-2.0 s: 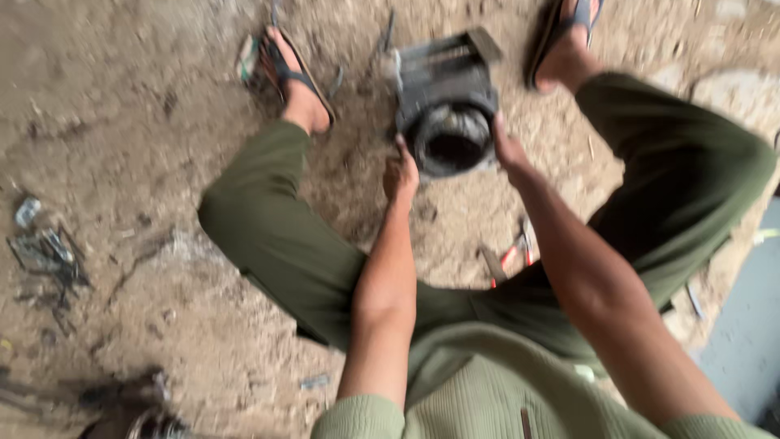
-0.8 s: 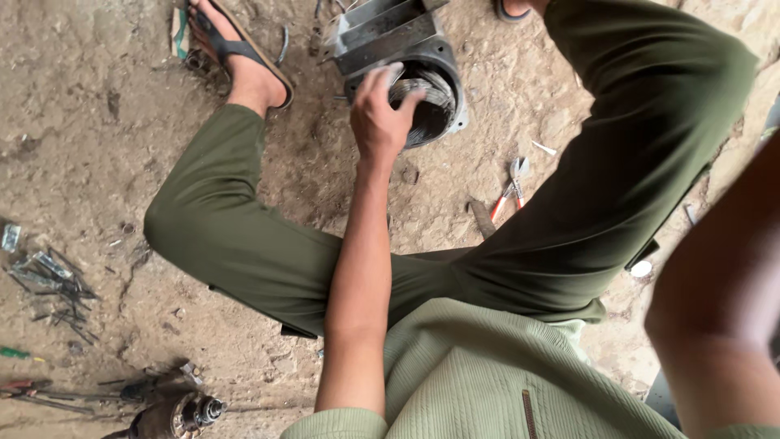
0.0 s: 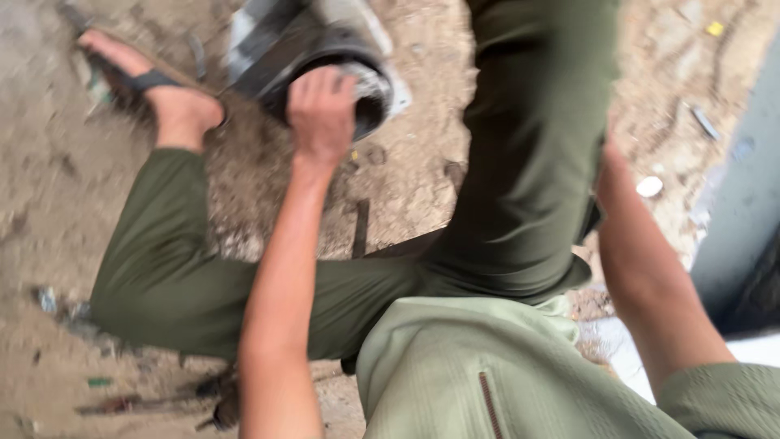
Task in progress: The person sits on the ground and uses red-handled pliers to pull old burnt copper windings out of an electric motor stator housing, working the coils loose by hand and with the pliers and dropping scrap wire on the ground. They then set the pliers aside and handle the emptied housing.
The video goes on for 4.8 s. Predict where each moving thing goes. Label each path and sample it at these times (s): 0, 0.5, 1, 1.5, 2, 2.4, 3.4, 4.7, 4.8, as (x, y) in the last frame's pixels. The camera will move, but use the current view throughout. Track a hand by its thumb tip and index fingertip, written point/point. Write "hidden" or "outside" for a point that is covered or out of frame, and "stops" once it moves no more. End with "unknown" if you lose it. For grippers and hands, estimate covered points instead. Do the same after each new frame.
grey motor stator housing with windings: (319, 67) (326, 67) (328, 82) (328, 82) (328, 82) (328, 82) (329, 74) stops
left hand: (348, 86)/(349, 77) (345, 102)/(332, 84) (310, 148)/(300, 141) (330, 133)/(307, 141) (340, 130)/(301, 137) (405, 126)/(368, 108) (393, 100)/(387, 104) (390, 104)/(378, 90) (391, 107)/(376, 91)
right hand: (560, 81)/(556, 88) (542, 127)/(539, 138) (477, 137)/(480, 140) (484, 137)/(487, 139) (494, 140)/(497, 140) (508, 132)/(512, 130) (510, 140)/(515, 135) (506, 139)/(511, 129) (506, 138)/(511, 127)

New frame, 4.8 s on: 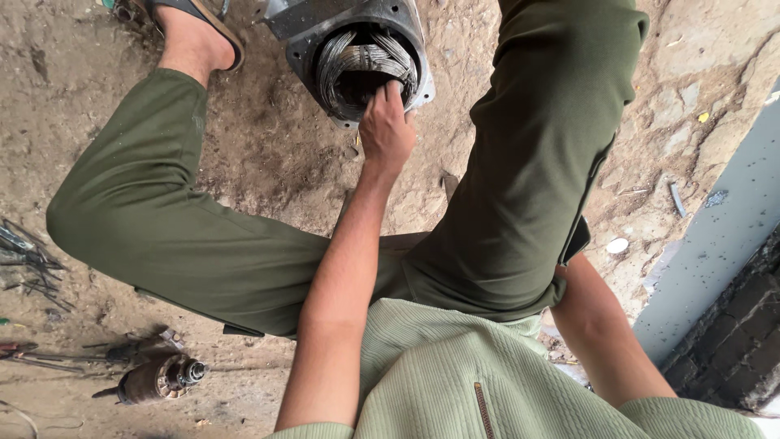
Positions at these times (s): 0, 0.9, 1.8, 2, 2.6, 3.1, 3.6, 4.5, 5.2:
grey motor stator housing with windings: (357, 49) (365, 61) (379, 49) (372, 45) (370, 42) (375, 43) (381, 47) (381, 55) (374, 51)
long red-handled cutting pliers: hidden hidden (595, 86) (478, 63) (484, 102) (443, 140) (448, 142) (460, 139) (497, 107)
left hand: (404, 104)/(395, 83) (396, 99)/(399, 93) (403, 89)/(404, 82) (406, 83)/(405, 77) (404, 81)/(410, 73) (395, 65)/(402, 56) (404, 64)/(412, 59) (410, 69)/(416, 63) (418, 83)/(417, 74)
right hand: (501, 167)/(507, 159) (523, 167)/(531, 155) (576, 137)/(555, 65) (483, 108)/(479, 69) (502, 140)/(497, 93) (450, 152)/(435, 161) (449, 157)/(442, 165) (455, 164)/(458, 161) (488, 141)/(489, 131)

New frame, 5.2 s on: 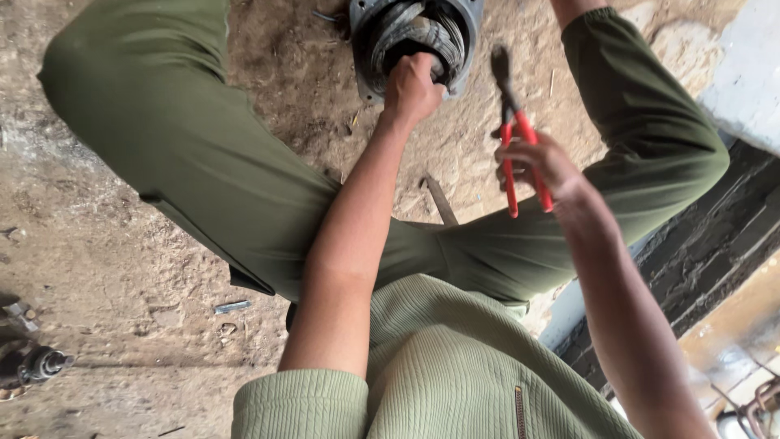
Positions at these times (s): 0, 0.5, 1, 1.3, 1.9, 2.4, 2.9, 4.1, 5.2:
grey motor stator housing with windings: (414, 37) (414, 24) (408, 17) (409, 11) (409, 18) (415, 2) (418, 3) (413, 18) (413, 18)
long red-handled cutting pliers: (513, 122) (515, 109) (520, 89) (520, 85) (498, 98) (497, 128) (496, 123) (490, 123) (500, 124)
left hand: (438, 82)/(439, 73) (455, 82)/(450, 79) (410, 72)/(407, 71) (413, 91)/(409, 89) (369, 104)/(371, 99) (425, 90)/(414, 71) (434, 91)/(428, 73) (504, 108)/(495, 133) (513, 114)/(514, 129)
right hand: (501, 149)/(496, 142) (505, 139)/(493, 128) (502, 113)/(485, 102) (498, 110)/(485, 98) (483, 139)/(494, 96) (490, 148)/(495, 138) (491, 143)/(497, 135) (482, 144)/(482, 142) (501, 157)/(506, 155)

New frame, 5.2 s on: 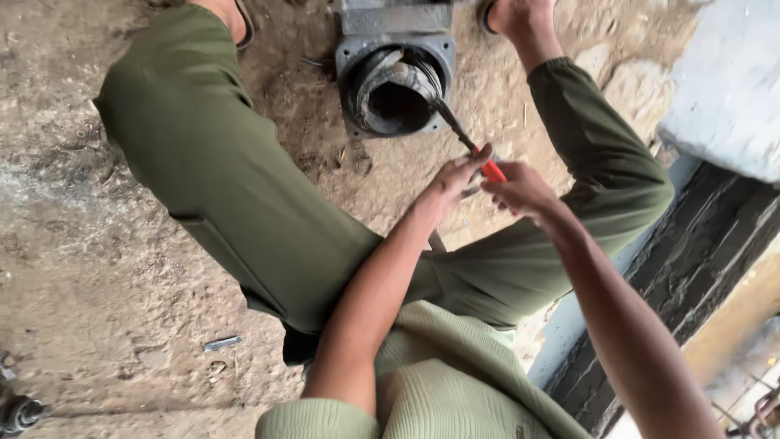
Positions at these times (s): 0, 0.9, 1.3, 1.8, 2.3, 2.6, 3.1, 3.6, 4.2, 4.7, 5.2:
long red-handled cutting pliers: (478, 156) (456, 148) (455, 148) (456, 150) (430, 166) (409, 176) (368, 221) (414, 207) stops
left hand: (490, 147)/(493, 160) (484, 150)/(459, 160) (482, 151)/(458, 155) (467, 151)/(464, 154) (413, 137)/(414, 134) (395, 137)/(397, 130) (380, 190)/(381, 167) (394, 100)/(383, 91) (531, 232)/(545, 223) (500, 237)/(516, 217) (527, 245)/(532, 213)
right hand: (482, 186)/(486, 184) (451, 170)/(450, 174) (449, 168)/(450, 172) (447, 166)/(453, 147) (624, 214)/(620, 212) (563, 282)/(564, 283) (461, 277)/(463, 269) (452, 278)/(451, 260) (446, 262)/(449, 254) (447, 251)/(446, 244) (453, 249)/(454, 242)

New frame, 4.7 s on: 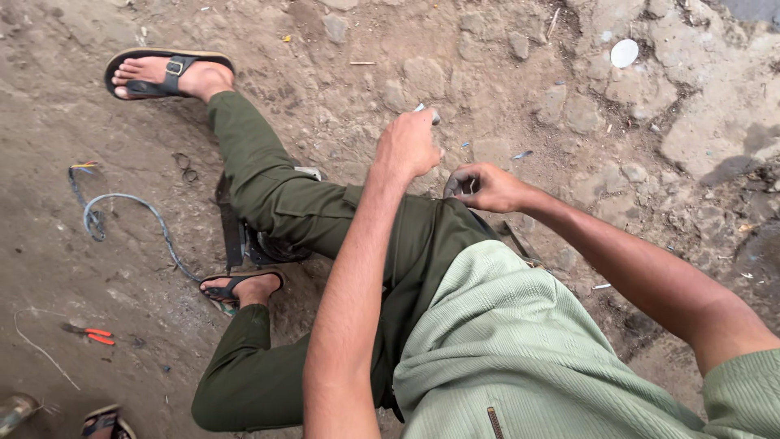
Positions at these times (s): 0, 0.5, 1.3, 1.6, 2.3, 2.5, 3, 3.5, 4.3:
left hand: (444, 149)/(432, 119) (461, 121)/(435, 93) (457, 136)/(440, 107) (440, 133)/(441, 117) (474, 180)/(480, 135) (476, 183)/(482, 141) (457, 151)/(465, 103) (465, 155)/(468, 98) (453, 136)/(446, 113)
right hand: (456, 200)/(451, 196) (459, 190)/(452, 187) (462, 187)/(458, 185) (492, 183)/(469, 168) (497, 181)/(490, 171) (495, 181)/(490, 171) stops

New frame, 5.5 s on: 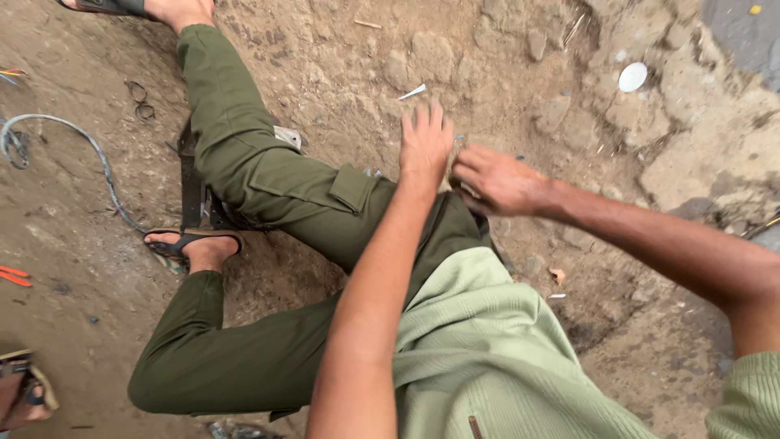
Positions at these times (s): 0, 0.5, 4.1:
left hand: (437, 136)/(437, 116) (422, 77)/(441, 75) (221, 214)/(229, 208)
right hand: (460, 199)/(460, 184) (464, 200)/(463, 187) (111, 38)/(161, 54)

